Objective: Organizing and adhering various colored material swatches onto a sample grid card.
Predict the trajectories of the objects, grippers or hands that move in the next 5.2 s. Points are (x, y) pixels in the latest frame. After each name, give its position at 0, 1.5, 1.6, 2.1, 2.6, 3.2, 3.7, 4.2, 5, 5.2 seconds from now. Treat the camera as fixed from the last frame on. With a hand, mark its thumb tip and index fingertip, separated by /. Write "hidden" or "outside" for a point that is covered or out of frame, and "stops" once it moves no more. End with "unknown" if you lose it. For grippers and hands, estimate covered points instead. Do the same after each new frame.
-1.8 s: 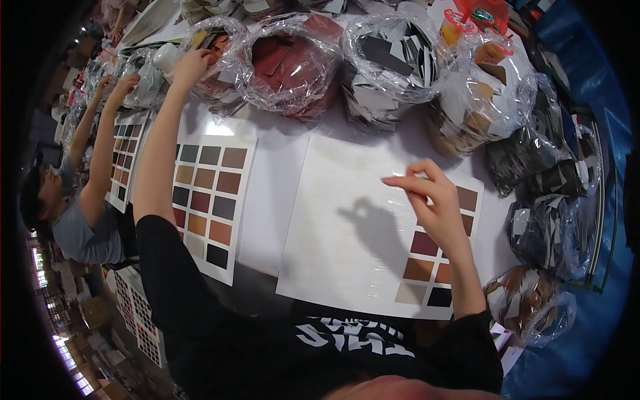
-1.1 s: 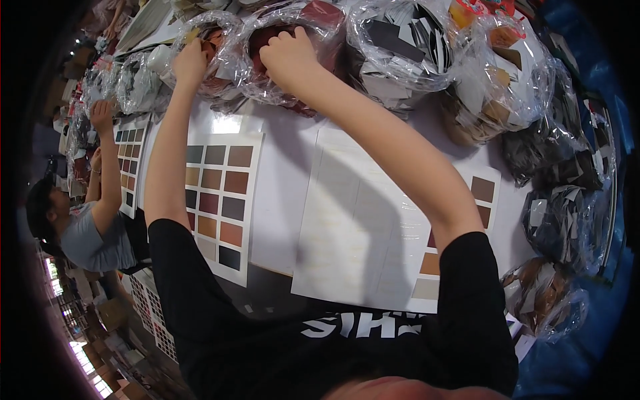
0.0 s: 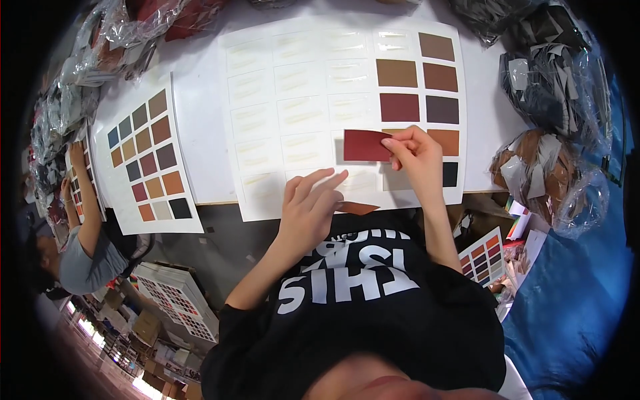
dark red swatch: (367, 145) (354, 144) stops
burnt orange swatch: (358, 208) (350, 192) (353, 191) (353, 178) (355, 169) (355, 180) stops
left hand: (332, 200)/(340, 192) (327, 192)/(331, 186) (326, 199)/(334, 187) (329, 207)/(335, 187) (366, 212)/(373, 184) (318, 160)/(324, 125) outside outside (294, 156)/(292, 152) (294, 148)/(293, 145)
right hand: (386, 141)/(390, 144) (366, 192)/(364, 183) (371, 187)/(374, 187) (369, 174)/(374, 177) (420, 144)/(424, 141) unknown

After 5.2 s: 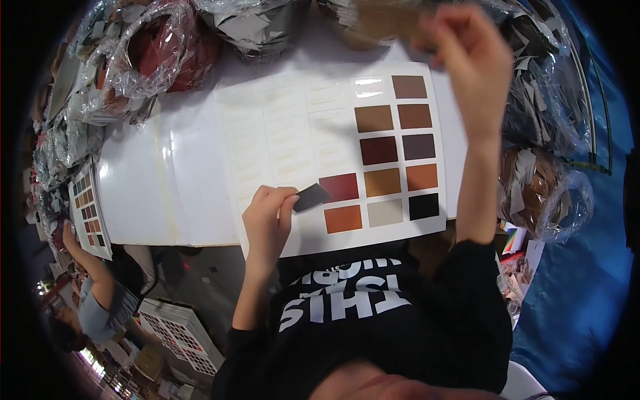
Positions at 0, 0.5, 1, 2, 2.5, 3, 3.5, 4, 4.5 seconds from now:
charcoal swatch: (310, 197) (330, 196) (329, 174) (330, 170) (344, 159) (339, 159) (339, 156) (339, 148) (349, 153)
tan swatch: (392, 22) (339, 146) (335, 124) stops
left hand: (290, 194)/(289, 191) (315, 191)/(314, 189) (310, 168)/(311, 168) (312, 164)/(310, 165) (304, 182)/(305, 159) (325, 194)/(325, 173) (349, 194)/(347, 162) (355, 178)/(361, 157) (494, 12)/(499, 7)
right hand: (425, 28)/(423, 25) (356, 145)/(364, 151) (352, 122)/(359, 129) (353, 138)/(362, 140) (360, 153)/(366, 159) (355, 152)/(360, 158) (422, 184)/(411, 182) (526, 339)/(512, 370) (540, 357)/(543, 358)

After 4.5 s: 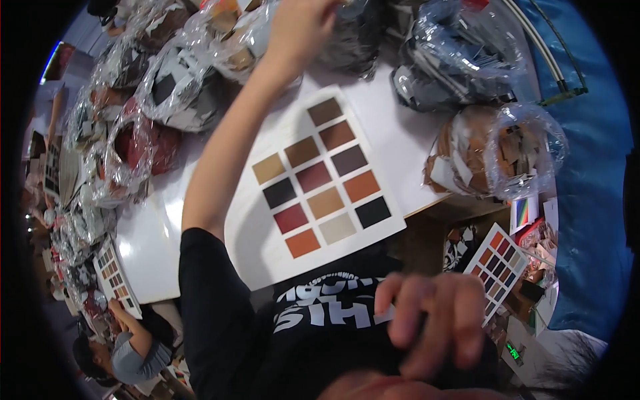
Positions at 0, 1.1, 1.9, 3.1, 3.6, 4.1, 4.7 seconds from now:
slate gray swatch: hidden hidden (279, 208) (310, 174) (313, 177) (276, 166) (277, 155)
olive gray swatch: hidden hidden hidden (304, 138) (303, 138) (312, 124) (312, 124)
left hand: (336, 9)/(340, 1) outside (260, 217)/(264, 209) (290, 168)/(288, 166) (291, 168)/(290, 166) (252, 174)/(251, 161) (261, 182)/(255, 162)
right hand: (478, 348)/(467, 351) outside outside (310, 128)/(316, 130) (309, 130)/(318, 132) (275, 153)/(283, 154) (273, 144)/(281, 147)

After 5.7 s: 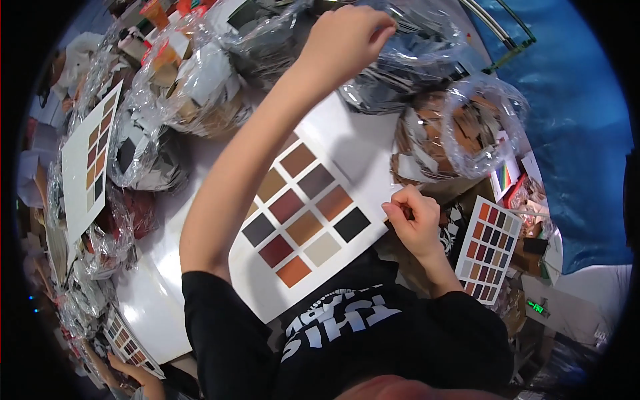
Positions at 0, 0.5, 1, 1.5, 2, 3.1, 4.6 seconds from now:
blue swatch: hidden hidden (234, 194) (196, 285) (216, 275) (232, 259) (210, 212)
caramel brown swatch: hidden hidden hidden (287, 214) (233, 226) (236, 233) (226, 233)
left hand: (386, 34)/(390, 21) (416, 6)/(406, 3) (220, 204)/(205, 180) (202, 292)/(188, 281) (213, 277)/(210, 267) (231, 264)/(225, 265) (216, 239)/(207, 224)
right hand: (379, 204)/(395, 207) (484, 131)/(485, 132) (464, 107)/(460, 102) (301, 206)/(284, 199) (231, 218)/(239, 218) (237, 220)/(243, 215) (222, 202)/(226, 203)

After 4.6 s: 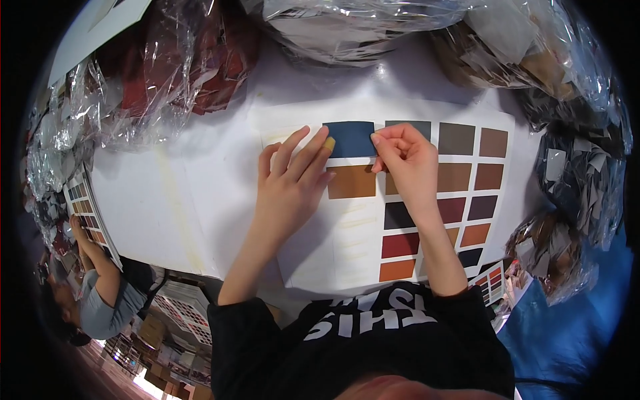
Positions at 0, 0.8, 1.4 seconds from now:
white sample grid card: (388, 210) (390, 204) (241, 234)
left hand: (324, 174)/(326, 148) (370, 193)/(380, 157) (389, 317)/(401, 315)
right hand: (376, 137)/(377, 141) (491, 224)/(506, 212) (357, 236)/(354, 205)

